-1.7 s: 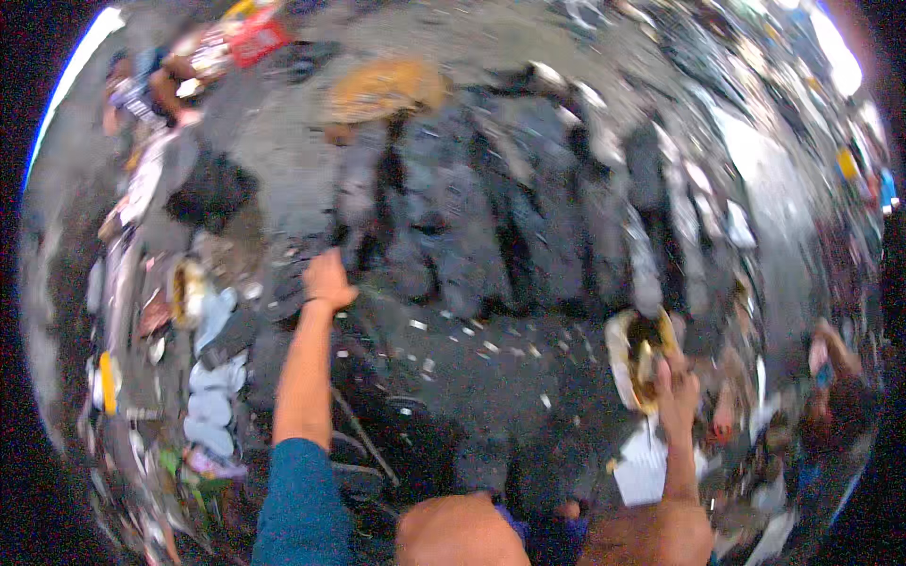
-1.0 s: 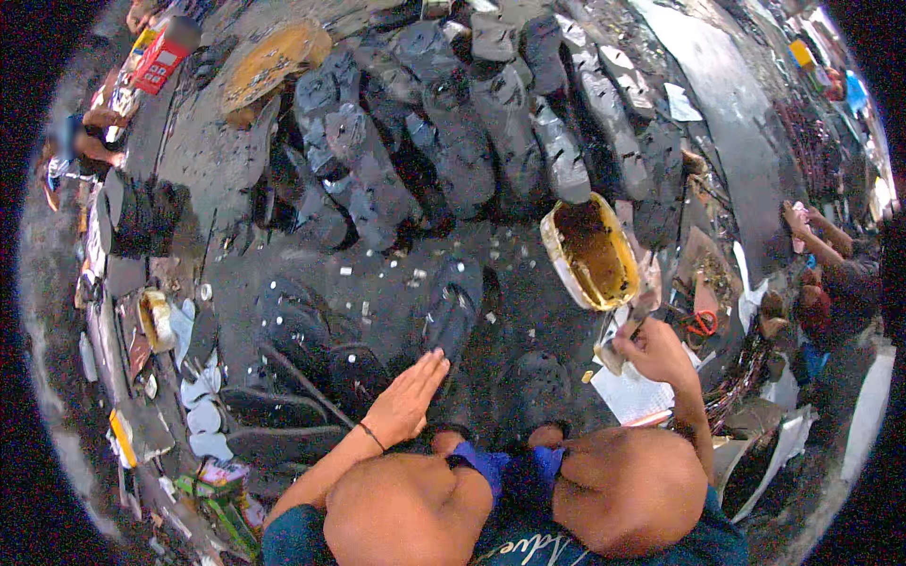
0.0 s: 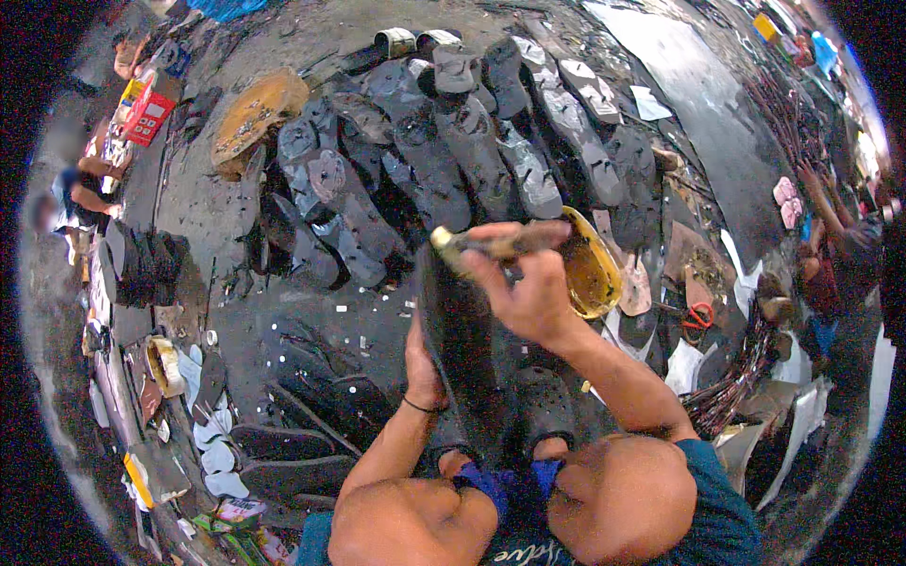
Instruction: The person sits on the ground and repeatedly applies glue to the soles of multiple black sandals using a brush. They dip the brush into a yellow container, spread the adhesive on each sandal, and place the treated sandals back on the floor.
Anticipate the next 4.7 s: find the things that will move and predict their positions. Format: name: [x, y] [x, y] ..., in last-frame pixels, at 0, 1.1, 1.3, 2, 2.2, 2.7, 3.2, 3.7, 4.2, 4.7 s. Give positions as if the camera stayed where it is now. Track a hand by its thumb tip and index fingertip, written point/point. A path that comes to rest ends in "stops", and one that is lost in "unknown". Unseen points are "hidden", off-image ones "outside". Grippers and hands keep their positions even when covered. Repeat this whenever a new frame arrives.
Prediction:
wooden-handled glue brush: [498, 242] [467, 312] [466, 313] [459, 292] [464, 309] [453, 313] [597, 260] [629, 273] [624, 299] [497, 268]
black sandal: [456, 323] [428, 259] [423, 264] [394, 258] [380, 261] [404, 263] [346, 211] [343, 201] stops
black sandal: [361, 403] [361, 403] [361, 403] [361, 403] [361, 403] [361, 403] [361, 403] [361, 403] [431, 363] [421, 326]
left hand: [405, 305]/[444, 290] [416, 295]/[417, 272] [412, 295]/[419, 274] [354, 285]/[424, 278] [344, 279]/[402, 266] [379, 277]/[414, 277] [320, 228]/[331, 221] [412, 437]/[385, 431] [446, 381]/[424, 360] [389, 303]/[412, 288]
right hand: [467, 282]/[472, 260] [451, 344]/[455, 327] [451, 343]/[450, 329] [424, 308]/[423, 289] [448, 306]/[449, 293] [433, 322]/[431, 312] [573, 265]/[574, 256] [613, 272]/[627, 269] [612, 310]/[629, 306] [464, 296]/[467, 271]

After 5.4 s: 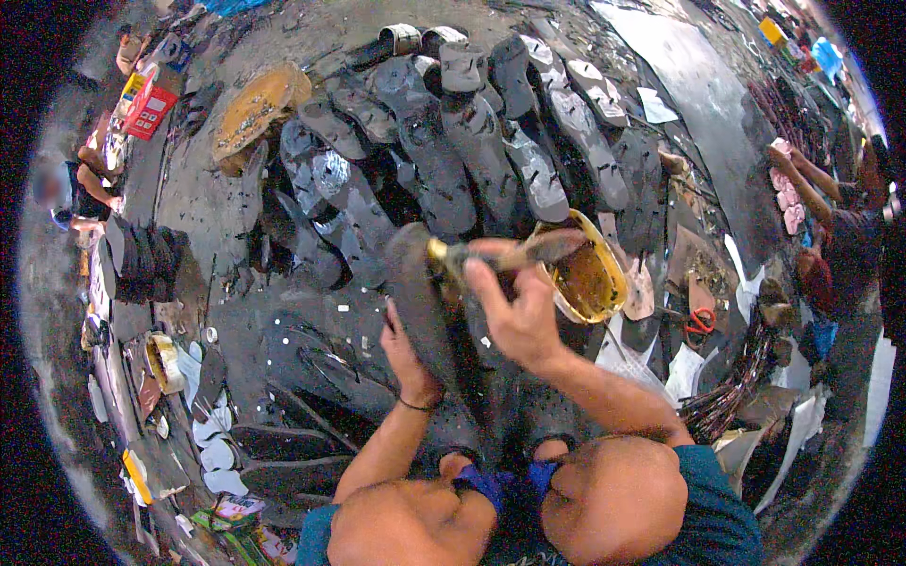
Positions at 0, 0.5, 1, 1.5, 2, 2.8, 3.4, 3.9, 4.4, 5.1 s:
wooden-handled glue brush: [503, 255] [470, 277] [489, 250] [489, 297] [581, 256] [552, 302] [491, 271] [528, 248] [499, 255] [463, 319]
black sandal: [425, 311] [406, 293] [408, 269] [376, 274] [293, 235] stops
black sandal: [328, 344] [328, 344] [328, 344] [328, 344] [328, 344] [398, 328] [425, 312] [420, 378] [361, 265] [413, 287]
left hand: [387, 303]/[418, 295] [359, 318]/[416, 305] [353, 282]/[430, 274] [339, 278]/[380, 262] [387, 363]/[343, 360] [405, 315]/[396, 298] [397, 311]/[426, 299] [386, 378]/[434, 370] [337, 281]/[395, 268] [381, 287]/[428, 276]
right hand: [467, 277]/[465, 264] [448, 300]/[443, 286] [443, 298]/[441, 285] [465, 318]/[461, 303] [586, 257]/[595, 248] [532, 323]/[533, 301] [456, 304]/[460, 284] [509, 257]/[495, 251] [459, 291]/[462, 276] [454, 330]/[454, 310]

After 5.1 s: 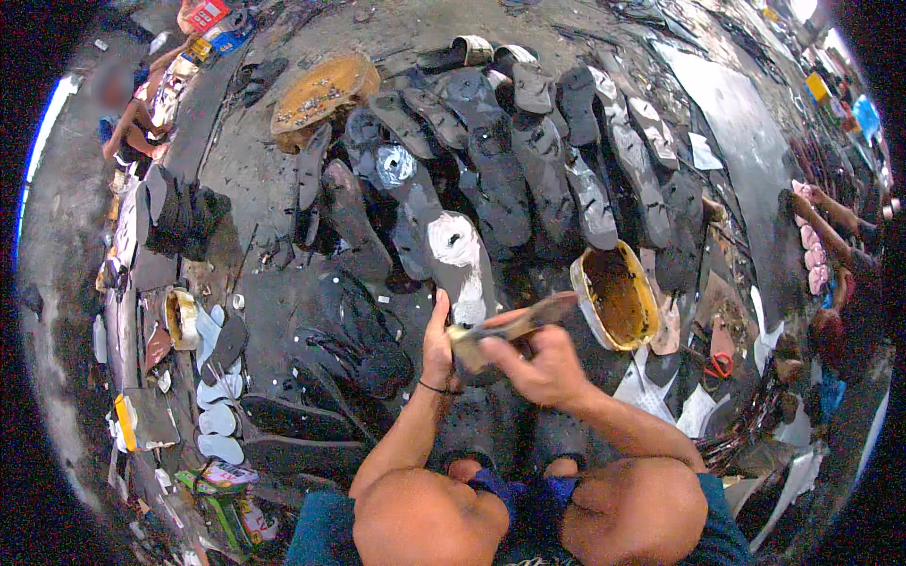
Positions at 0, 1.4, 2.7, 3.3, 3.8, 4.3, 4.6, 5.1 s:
wooden-handled glue brush: [512, 325] [505, 265] [503, 309] [524, 294] [553, 300] [663, 288] [665, 317] [656, 333]
black sandal: [462, 290] [462, 202] stops
black sandal: [365, 334] [469, 341] [443, 296] [437, 273] [373, 167] [358, 148] stops
black sandal: hidden [357, 365] [357, 365] [357, 365] [357, 365] [357, 365] [314, 359] [301, 366]
left hand: [434, 284]/[479, 282] [423, 301]/[455, 287] [403, 318]/[456, 313] [400, 278]/[457, 271] [341, 176]/[380, 166] [432, 387]/[388, 360] [391, 382]/[349, 349] [340, 345]/[300, 334]
right hand: [503, 334]/[504, 316] [478, 288]/[483, 266] [481, 329]/[482, 313] [502, 301]/[505, 288] [532, 310]/[533, 292] [651, 295]/[661, 289] [648, 331]/[659, 325] [643, 342]/[654, 331]

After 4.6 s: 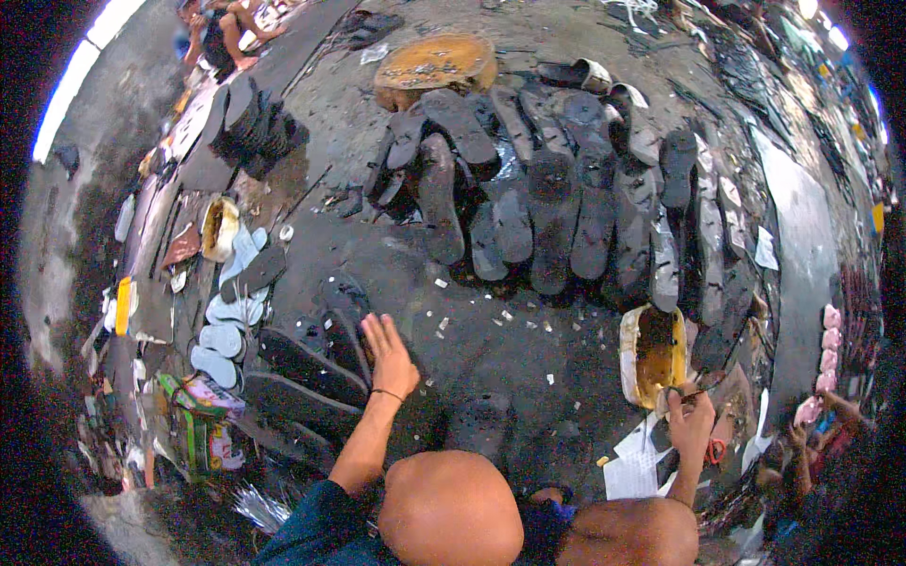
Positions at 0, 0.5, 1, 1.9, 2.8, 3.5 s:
wooden-handled glue brush: [689, 391] [676, 402] [685, 415] [645, 331] [619, 339] [598, 344]
black sandal: [354, 314] [337, 316] [520, 364] [560, 332] [523, 392] [596, 308]
left hand: [414, 361]/[385, 315] [379, 308]/[342, 284] [469, 422]/[491, 386] [536, 310]/[555, 304] [480, 326]/[513, 337] [535, 326]/[541, 307]
right hand: [670, 398]/[681, 396] [663, 406]/[675, 400] [663, 415]/[674, 413] [607, 329]/[621, 310] [614, 340]/[609, 323] [565, 369]/[566, 358]

